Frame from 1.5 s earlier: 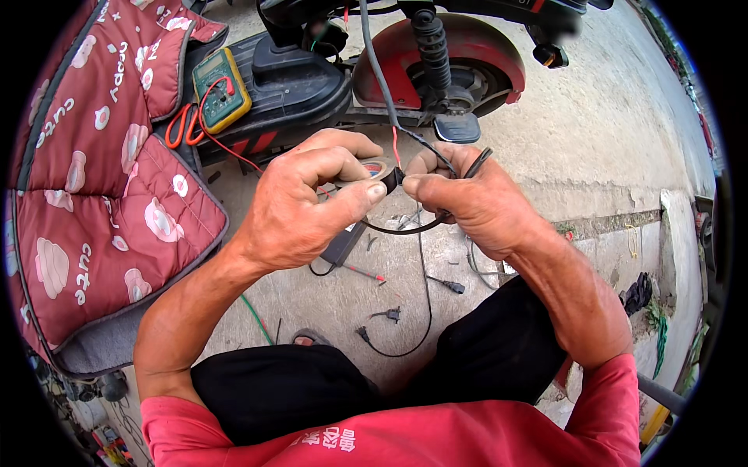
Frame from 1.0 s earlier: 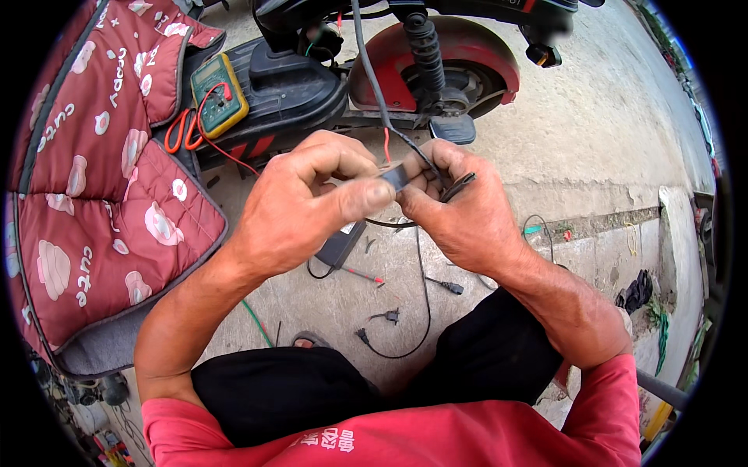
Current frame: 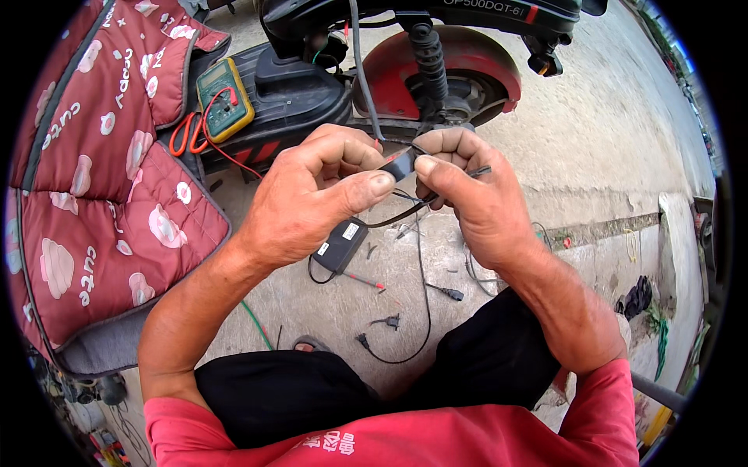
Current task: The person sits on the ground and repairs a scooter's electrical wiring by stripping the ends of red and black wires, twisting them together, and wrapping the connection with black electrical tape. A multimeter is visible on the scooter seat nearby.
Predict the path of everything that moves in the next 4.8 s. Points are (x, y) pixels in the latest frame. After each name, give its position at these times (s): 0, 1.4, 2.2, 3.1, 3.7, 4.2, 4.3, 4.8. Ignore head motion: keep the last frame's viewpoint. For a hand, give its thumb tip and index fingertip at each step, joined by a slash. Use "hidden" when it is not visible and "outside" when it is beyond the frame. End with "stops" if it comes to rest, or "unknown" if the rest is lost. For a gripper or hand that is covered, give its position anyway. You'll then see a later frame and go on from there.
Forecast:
roll of black electrical tape: (396, 166) (374, 181) (369, 175) (392, 175) (386, 167) (397, 158) (396, 157) (383, 163)
grey and black cable with spliced wires: (382, 141) (395, 139) (400, 139) (382, 138) (376, 142) (382, 136) (381, 136) (393, 138)
left hand: (387, 187)/(375, 175) (385, 204)/(375, 184) (368, 209)/(363, 176) (393, 197)/(382, 191) (384, 196)/(373, 167) (391, 179)/(382, 147) (388, 176)/(380, 144) (372, 195)/(381, 153)
right hand: (421, 164)/(416, 151) (406, 183)/(414, 190) (409, 187)/(415, 188) (406, 182)/(412, 182) (415, 170)/(418, 159) (427, 153)/(425, 146) (424, 155)/(424, 144) (406, 185)/(410, 154)

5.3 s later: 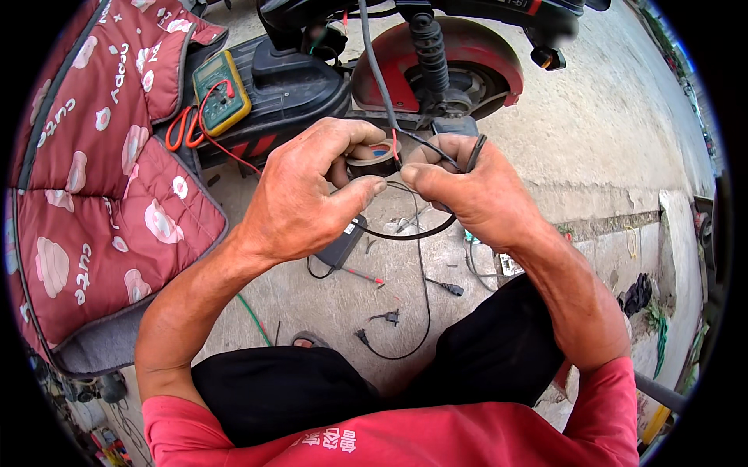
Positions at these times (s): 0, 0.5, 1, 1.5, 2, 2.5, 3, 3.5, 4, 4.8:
roll of black electrical tape: (372, 159) (363, 163) (372, 157) (371, 152) (370, 165) (370, 171) (381, 160) (383, 163) (375, 161) (377, 142)
grey and black cable with spliced wires: (395, 128) (404, 129) (405, 130) (398, 127) (398, 129) (405, 130) (401, 126) (386, 129) (378, 130) (364, 125)
left hand: (368, 185)/(374, 137) (354, 191)/(366, 148) (362, 187)/(376, 151) (356, 186)/(355, 153) (360, 191)/(357, 162) (377, 190)/(370, 170) (371, 176)/(364, 164) (410, 198)/(385, 176) (390, 200)/(374, 171) (398, 160)/(368, 122)
right hand: (412, 175)/(415, 185) (421, 171)/(421, 181) (406, 176)/(418, 178) (401, 173)/(409, 177) (410, 162)/(415, 178) (414, 161)/(413, 170) (412, 174)/(413, 158) (410, 164)/(408, 162) (407, 165)/(407, 157) (406, 162)/(407, 134)

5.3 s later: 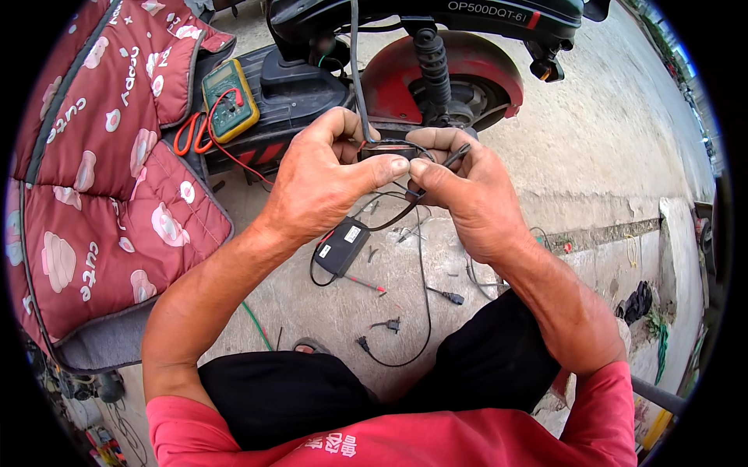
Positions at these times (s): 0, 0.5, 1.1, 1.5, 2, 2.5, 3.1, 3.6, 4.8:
roll of black electrical tape: (388, 152) (393, 155) (389, 160) (357, 151) (352, 153) stops
grey and black cable with spliced wires: (369, 139) (379, 136) (375, 142) (382, 139) (386, 142) (389, 141) (387, 141) (390, 143) (368, 129)
left hand: (398, 168)/(376, 141) (380, 181)/(385, 156) (373, 200)/(372, 164) (372, 178)/(354, 165) (363, 179)/(338, 170) (359, 179)/(334, 171) (358, 179)/(335, 171) (361, 178)/(335, 171) (356, 177)/(356, 143)
right hand: (414, 164)/(412, 147) (426, 149)/(414, 140) (421, 152)/(400, 147) (390, 175)/(394, 167) (400, 171)/(400, 172) (393, 170)/(399, 164) (386, 175)/(393, 174) (395, 162)/(400, 180) (375, 183)/(389, 169)

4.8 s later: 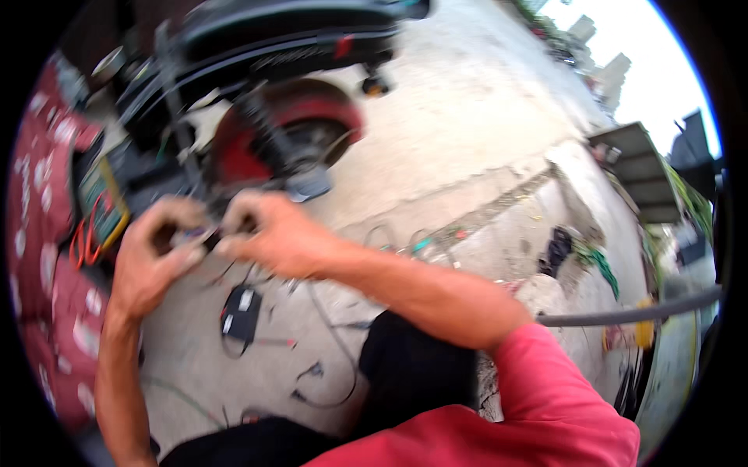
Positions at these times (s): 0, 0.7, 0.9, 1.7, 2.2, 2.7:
grey and black cable with spliced wires: (206, 204) (207, 215) (208, 217) (237, 178) (216, 214) (219, 219)
left hand: (199, 255)/(196, 223) (198, 252)/(193, 220) (205, 257)/(200, 217) (357, 420)/(330, 394) (206, 241)/(212, 237) (219, 229)/(225, 235)
right hand: (223, 252)/(235, 234) (218, 235)/(224, 236) (217, 237)/(226, 238) (237, 192)/(245, 200) (225, 240)/(228, 235) (228, 245)/(240, 236)

